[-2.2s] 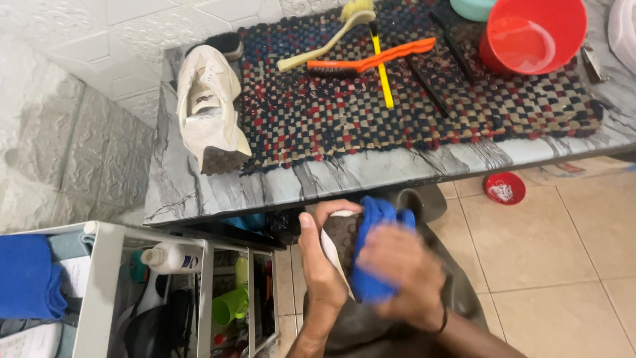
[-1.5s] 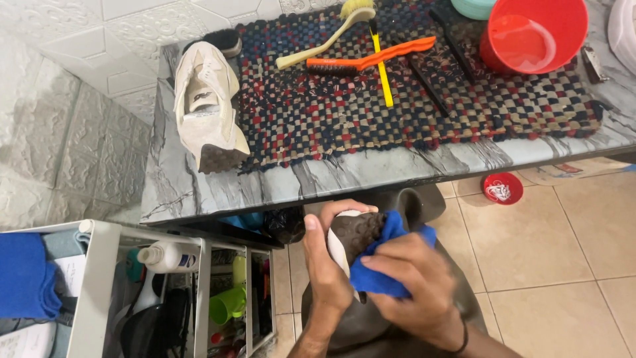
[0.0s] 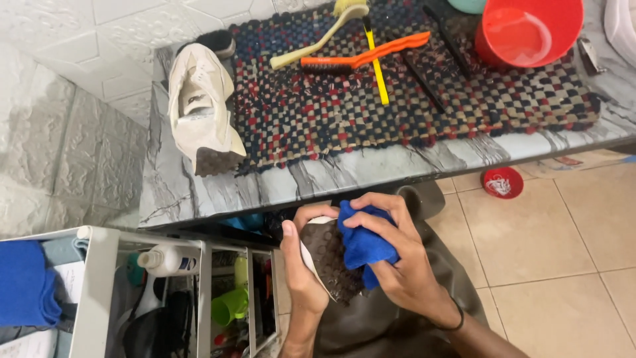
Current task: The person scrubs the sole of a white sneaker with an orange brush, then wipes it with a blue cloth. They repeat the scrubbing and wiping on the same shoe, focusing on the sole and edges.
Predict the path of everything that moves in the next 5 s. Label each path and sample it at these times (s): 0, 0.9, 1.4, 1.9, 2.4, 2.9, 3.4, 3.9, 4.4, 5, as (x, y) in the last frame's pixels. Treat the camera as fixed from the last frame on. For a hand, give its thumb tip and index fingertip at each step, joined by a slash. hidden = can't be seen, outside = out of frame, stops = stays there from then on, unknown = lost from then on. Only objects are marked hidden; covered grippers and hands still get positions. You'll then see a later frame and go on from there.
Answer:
white sneaker with brown studded sole: (328, 257) (316, 270) outside (405, 351) (356, 341) (321, 239) (334, 248) (335, 254) (349, 260) (359, 250)
blue cloth: (366, 242) (390, 276) (423, 308) outside (472, 342) (442, 315) (409, 259) (405, 271) (425, 236) (421, 224)
left hand: (283, 223)/(338, 216) (271, 245)/(335, 238) (322, 314)/(387, 294) (348, 313)/(410, 301) (237, 254)/(303, 260) (242, 145)/(290, 155) (304, 202)/(341, 215) (321, 239)/(337, 224) (304, 238)/(339, 213) (336, 235)/(357, 206)
right hand: (368, 238)/(345, 221) (354, 350)/(337, 289) outside/(408, 310) outside (488, 286)/(451, 278) (437, 268)/(416, 281) (407, 243)/(412, 232) (419, 234)/(406, 235) (408, 226)/(401, 217) (390, 213)/(401, 199)

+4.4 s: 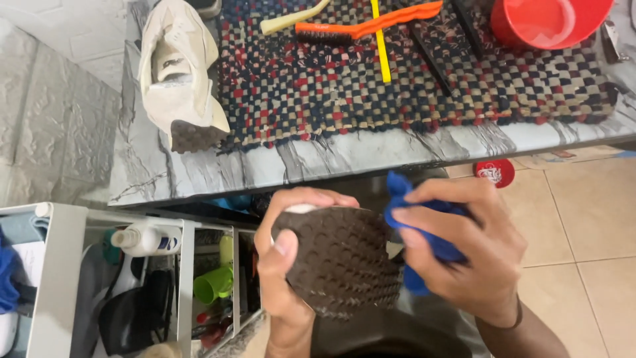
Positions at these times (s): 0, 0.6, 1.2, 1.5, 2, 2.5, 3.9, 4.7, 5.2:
white sneaker with brown studded sole: (340, 261) (352, 250) (352, 239) (356, 217) (345, 215) (343, 209) (356, 231) (341, 226) outside
blue cloth: (425, 234) (422, 220) (408, 255) (400, 267) (387, 261) (387, 264) (426, 265) (405, 297) (451, 151)
left hand: (289, 234)/(332, 205) (326, 234)/(353, 198) (337, 224)/(364, 194) (338, 209)/(362, 180) (318, 206)/(338, 172) (322, 204)/(337, 169) (319, 219)/(352, 183) (285, 300)/(290, 243) outside
right hand: (407, 222)/(400, 211) (388, 205)/(402, 192) (374, 251)/(378, 247) (364, 256)/(369, 249) (354, 274)/(355, 270) (360, 230)/(367, 222) (394, 228)/(398, 220) (375, 295)/(378, 288) (474, 85)/(472, 78)

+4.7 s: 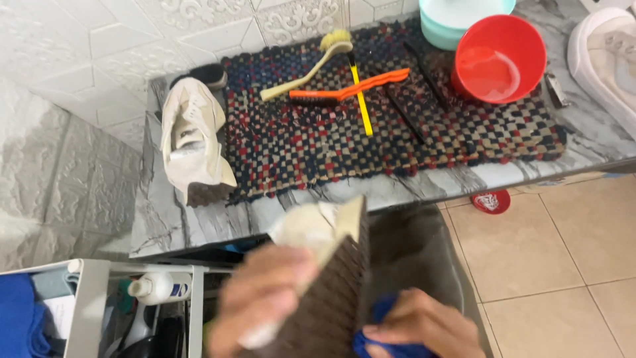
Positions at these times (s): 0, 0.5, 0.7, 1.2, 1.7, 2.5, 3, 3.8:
white sneaker with brown studded sole: (323, 278) (288, 108) (281, 92) (287, 109) (299, 112) (261, 144) (235, 140) (221, 139)
blue cloth: (388, 333) (416, 205) (353, 102) (348, 123) (348, 175) (335, 251) (295, 226) (317, 215)
left hand: (283, 337)/(286, 293) (241, 49)/(274, 41) (231, 34)/(258, 18) (241, 52)/(274, 56) (236, 81)/(276, 61) (200, 103)/(245, 85) (171, 118)/(210, 99) (148, 131)/(192, 113)
right hand: (362, 332)/(366, 326) (427, 154)/(427, 146) (358, 79)/(358, 67) (321, 115)/(322, 112) (316, 164)/(312, 156) (312, 212)/(313, 206) (280, 205)/(279, 196) (296, 203)/(296, 195)

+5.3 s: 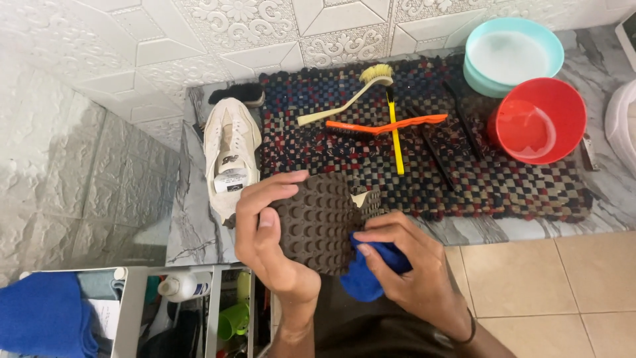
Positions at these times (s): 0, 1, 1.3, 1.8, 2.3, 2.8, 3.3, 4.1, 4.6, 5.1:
white sneaker with brown studded sole: (318, 223) (327, 231) (339, 229) (333, 231) (336, 229) (344, 234) (343, 236) (334, 236) (333, 241) (338, 247)
blue cloth: (372, 266) (375, 263) (383, 262) (399, 250) (384, 269) (392, 252) (387, 264) (385, 244) (382, 253) (387, 244)
left hand: (269, 217)/(298, 192) (275, 219)/(305, 197) (295, 219)/(325, 198) (273, 222)/(299, 200) (288, 227)/(314, 204) (293, 237)/(319, 211) (291, 231)/(316, 208) (285, 234)/(309, 212) (285, 240)/(313, 219) (289, 251)/(317, 229)
right hand: (363, 247)/(359, 236) (371, 235)/(367, 227) (362, 240)/(358, 233) (395, 224)/(391, 214) (368, 239)/(364, 230) (378, 226)/(376, 219) (382, 230)/(379, 221) (367, 215)/(360, 207) (371, 216)/(366, 209) (370, 212)/(366, 204)

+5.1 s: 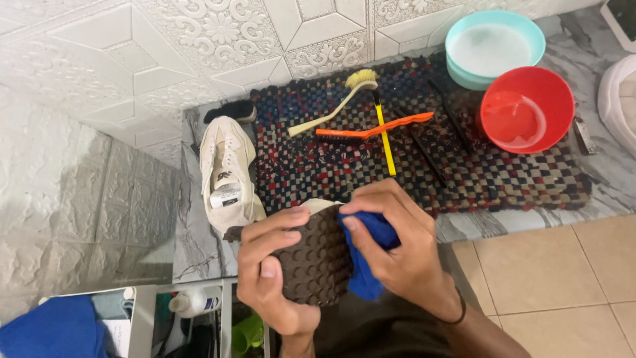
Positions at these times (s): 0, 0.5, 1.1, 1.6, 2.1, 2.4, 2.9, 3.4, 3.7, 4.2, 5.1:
white sneaker with brown studded sole: (315, 255) (304, 253) (291, 242) (290, 241) (305, 237) (315, 227) (296, 236) (267, 266) (306, 261) (336, 221) (380, 314)
blue cloth: (368, 249) (353, 241) (353, 248) (351, 245) (352, 259) (357, 260) (345, 253) (417, 319) (382, 321) (384, 258) (427, 313)
left hand: (266, 262)/(295, 239) (253, 256)/(283, 234) (238, 240)/(266, 217) (228, 240)/(257, 216) (255, 239)/(286, 209) (267, 232)/(296, 205) (251, 238)/(280, 211) (137, 298)/(158, 270) (162, 313)/(176, 291) (287, 352)/(270, 285) (341, 312)/(401, 262)
right hand: (349, 218)/(345, 211) (339, 225)/(334, 201) (372, 240)/(345, 236) (363, 259)/(341, 258) (355, 278)/(333, 278) (345, 284)/(334, 274) (338, 267)/(325, 259) (446, 275)/(417, 272) (450, 263)/(387, 244) (407, 173)/(362, 160) (413, 280)/(384, 244)

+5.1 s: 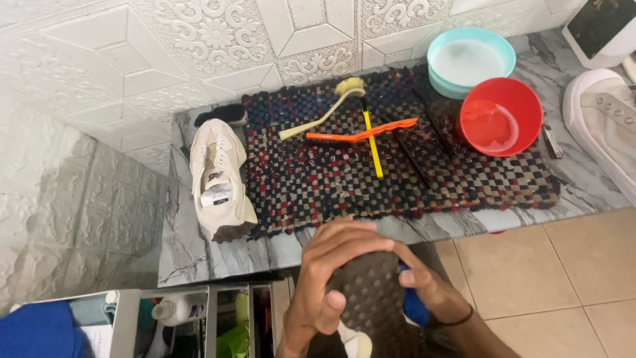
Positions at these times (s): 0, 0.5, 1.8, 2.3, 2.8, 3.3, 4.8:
white sneaker with brown studded sole: (370, 303) (318, 292) (350, 190) (352, 187) (350, 185) (350, 191) (352, 192)
blue cloth: (414, 303) (406, 328) (422, 296) stops
orange brush: (362, 134) (362, 134) (488, 44) (490, 44) (529, 43) (528, 123) (403, 129)
left hand: (335, 287)/(389, 249) (248, 228)/(313, 228) (326, 94)/(370, 113) (322, 89)/(371, 117) (323, 89)/(365, 117) (327, 96)/(360, 124) (312, 89)/(363, 125)
right hand: (401, 273)/(372, 242) (402, 344)/(388, 321) (511, 55)/(504, 50) (512, 64)/(505, 61) (553, 66)/(552, 49) (547, 154)/(542, 135) (438, 113)/(435, 124)

